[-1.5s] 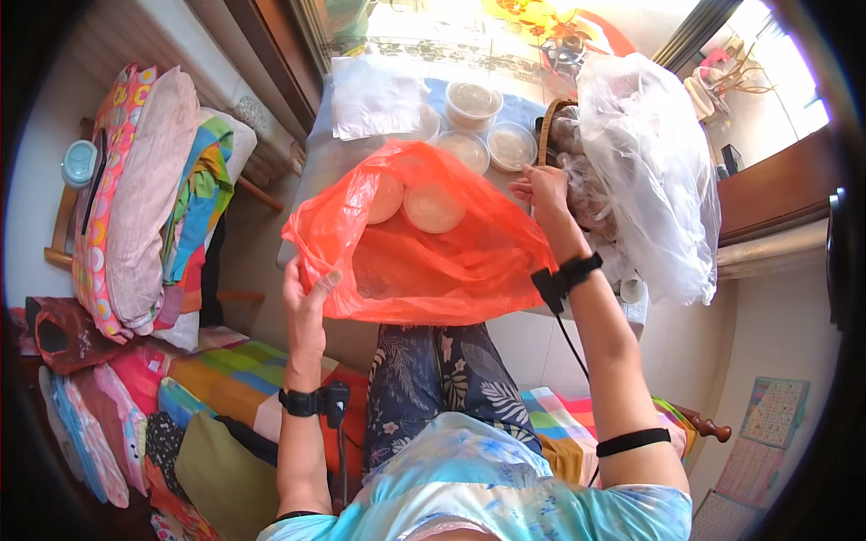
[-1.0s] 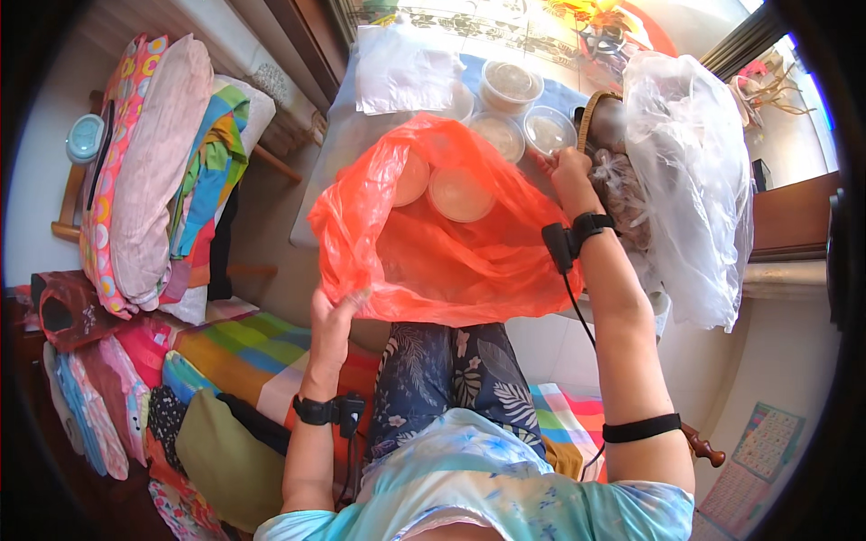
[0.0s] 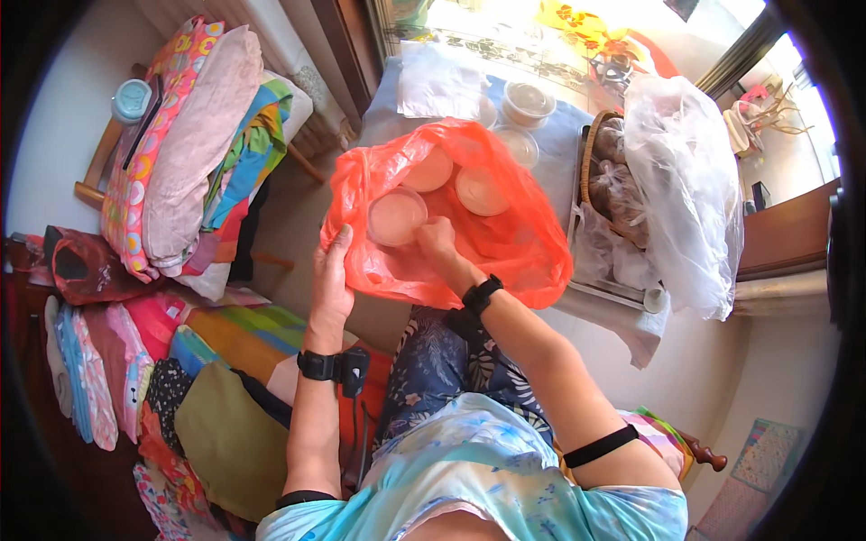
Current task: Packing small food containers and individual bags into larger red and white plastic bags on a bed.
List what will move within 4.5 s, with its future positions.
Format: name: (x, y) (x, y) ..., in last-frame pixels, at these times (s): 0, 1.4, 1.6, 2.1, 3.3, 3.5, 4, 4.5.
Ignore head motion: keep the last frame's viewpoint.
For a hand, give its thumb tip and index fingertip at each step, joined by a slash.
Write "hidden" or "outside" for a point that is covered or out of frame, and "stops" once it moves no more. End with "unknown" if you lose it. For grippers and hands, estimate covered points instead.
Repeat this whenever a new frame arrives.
red plastic bag: (447, 219) (447, 219) (444, 216) (441, 217) (438, 204) stops
round lidded food container: (514, 147) (537, 190) (480, 238) (453, 227) stops
round lidded food container: (529, 99) (529, 99) (529, 99) (529, 99) (528, 103) (542, 116) (426, 172) (419, 158)
left hand: (345, 227)/(350, 211) (380, 268)/(376, 252) (380, 266)/(377, 253) (391, 268)/(388, 255) (391, 271)/(385, 250) (385, 259)/(379, 239) (381, 250)/(377, 236) (389, 252)/(386, 235)
right hand: (414, 227)/(414, 231) (566, 218)/(554, 214) (509, 248)/(504, 250) (493, 219)/(496, 223) (541, 116)/(541, 116) (562, 137)/(559, 136) (454, 184)/(450, 186) (517, 135)/(515, 138)

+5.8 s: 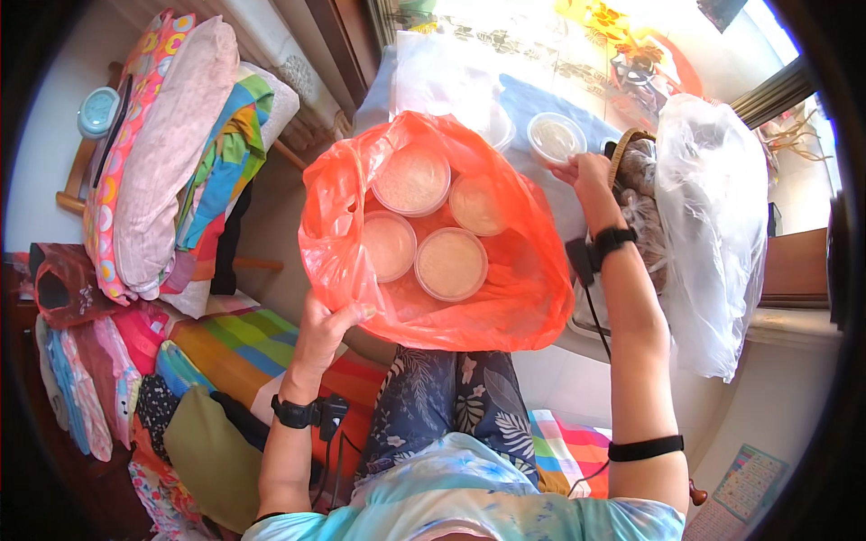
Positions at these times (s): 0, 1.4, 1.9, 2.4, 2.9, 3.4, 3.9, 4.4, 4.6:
red plastic bag: (436, 237) (411, 232) (426, 231) (444, 232) (453, 234) (438, 225) (436, 221) (436, 214) (452, 218)
round lidded food container: (451, 264) (451, 264) (451, 264) (451, 264) (451, 264) (451, 264) (451, 264) (450, 254) (477, 259)
round lidded food container: (556, 139) (491, 197) stops
light blue alarm clock: (99, 112) (99, 112) (99, 112) (104, 110) (105, 115) (86, 131) stops
left hand: (365, 304)/(363, 282) (299, 237)/(295, 206) (103, 137)/(94, 150) (108, 118)/(99, 127) (103, 135)/(94, 128) (168, 156)/(159, 144) (393, 284)/(376, 246) (379, 255)/(358, 233) (400, 268)/(388, 243)
right hand: (572, 156)/(570, 155) (534, 215)/(528, 221) (579, 244)/(575, 245) (598, 250)/(592, 252) (585, 251)/(579, 251) (534, 270)/(541, 250) (479, 290)/(487, 278) (468, 263)/(467, 265) (503, 264)/(498, 266)

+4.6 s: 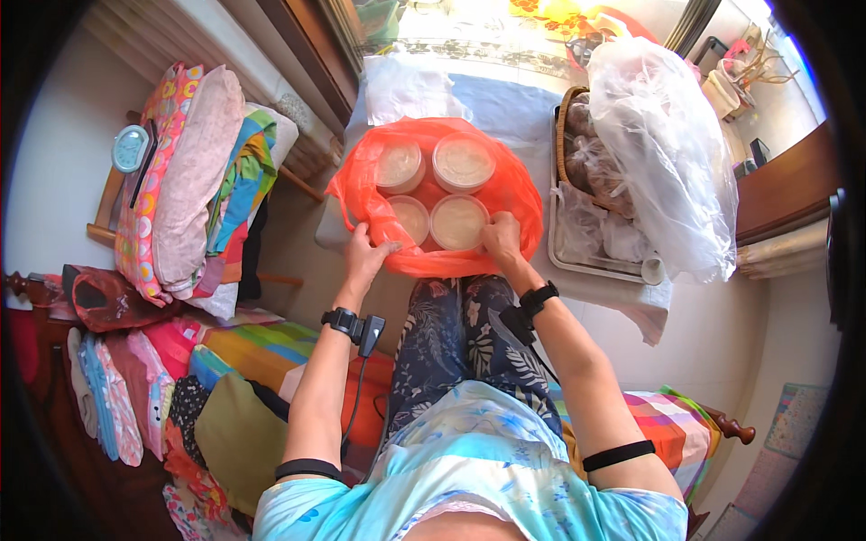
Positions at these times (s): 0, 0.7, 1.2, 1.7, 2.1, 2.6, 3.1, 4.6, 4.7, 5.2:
round lidded food container: (398, 164) (398, 164) (398, 164) (398, 164) (398, 164) (398, 164) (398, 164) (416, 173) stops
round lidded food container: (463, 162) (463, 162) (463, 162) (463, 162) (463, 162) (459, 163) (458, 205) (460, 212) stops
left hand: (397, 242)/(384, 225) (342, 236)/(323, 223) (349, 224)/(343, 210) (324, 237)/(311, 227) (391, 234)/(382, 200) (414, 242)/(405, 232) (407, 239)/(400, 225) (416, 205)/(416, 177) (416, 207)/(417, 179) (342, 221)/(311, 190)
right hand: (487, 229)/(484, 232) (515, 222)/(522, 214) (548, 199)/(552, 193) (558, 198)/(570, 180) (462, 233)/(459, 222) (473, 178)/(475, 184) (487, 220)/(481, 222) (483, 225)/(478, 227) (482, 226)/(477, 228) (544, 212)/(536, 169)

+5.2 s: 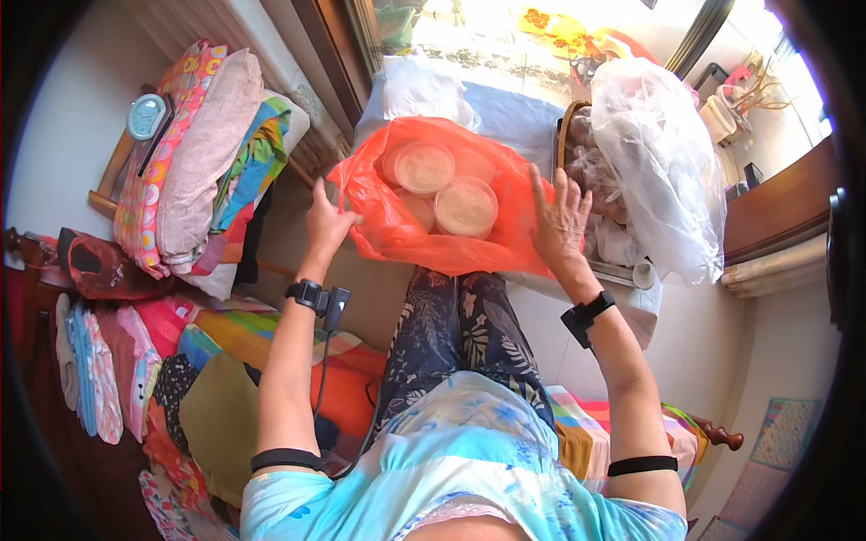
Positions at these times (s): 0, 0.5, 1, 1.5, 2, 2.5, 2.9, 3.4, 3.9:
red plastic bag: (440, 197) (443, 160) (442, 168) (432, 156) (431, 167) (437, 177) (434, 180) (435, 198) (439, 185)
left hand: (353, 208)/(326, 175) (301, 69)/(301, 66) (323, 217)/(276, 131) (408, 178)/(400, 138) (391, 174)/(385, 137) (381, 169)/(379, 137) (401, 176)/(403, 141) (470, 153)/(464, 121) (453, 182)/(455, 158)
right hand: (545, 213)/(541, 171) (582, 88)/(588, 99) (559, 199)/(598, 119) (479, 160)/(488, 135) (500, 145)/(497, 133) (515, 150)/(512, 127) (517, 140)/(511, 140) (430, 173)/(434, 148) (442, 158)/(442, 142)

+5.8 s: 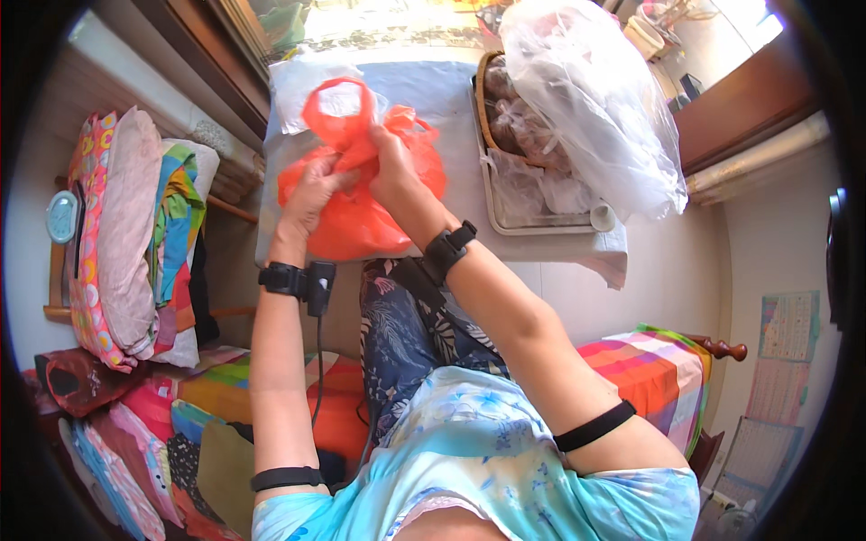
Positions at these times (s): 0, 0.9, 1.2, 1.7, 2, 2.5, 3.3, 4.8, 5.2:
red plastic bag: (360, 196) (360, 201) (360, 201) (354, 205) (354, 201) (360, 196) (362, 195) (346, 202) (343, 199)
left hand: (356, 169)/(360, 157) (358, 169)/(356, 166) (348, 161)/(349, 156) (332, 147)/(331, 142) (315, 124)/(319, 121) (288, 137)/(288, 137) (347, 154)/(329, 148) (362, 171)/(362, 158) (352, 151)/(351, 152)
right hand: (369, 125)/(361, 129) (355, 161)/(354, 150) (349, 184)/(349, 166) (350, 187)/(338, 171) (350, 173)/(344, 156) (424, 207)/(424, 208) (408, 232)/(409, 199) (333, 149)/(339, 130) (362, 185)/(359, 182)

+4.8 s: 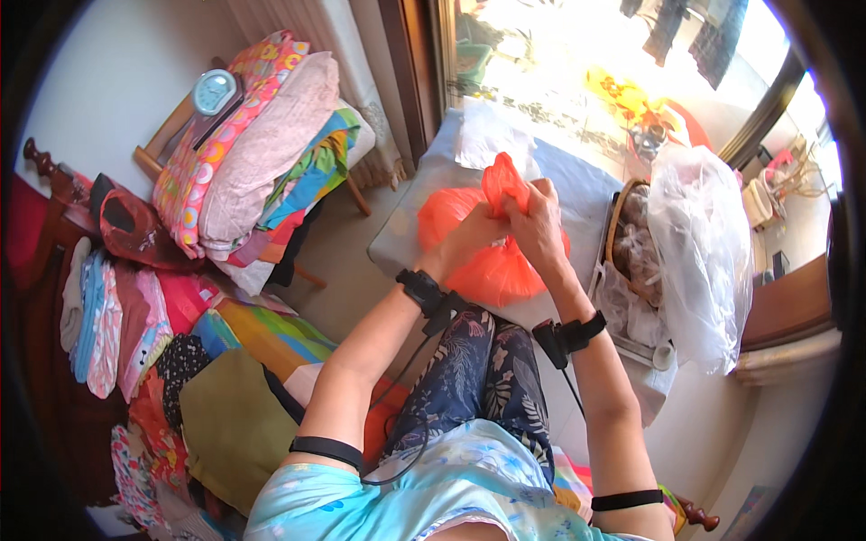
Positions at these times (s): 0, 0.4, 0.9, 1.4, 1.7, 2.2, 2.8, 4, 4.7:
left hand: (517, 229)/(521, 219) (518, 209)/(516, 210) (556, 239)/(544, 219) (492, 252)/(486, 255) (497, 217)/(508, 218) (496, 240)/(510, 219) (512, 223)/(517, 228) (497, 222)/(503, 222) (496, 223)/(496, 222)
right hand: (507, 200)/(516, 187) (508, 240)/(505, 236) (506, 238)/(512, 218) (502, 247)/(504, 248) (507, 249)/(501, 237) (514, 233)/(513, 223) (519, 231)/(524, 227) (522, 238)/(514, 248) (522, 248)/(514, 259)

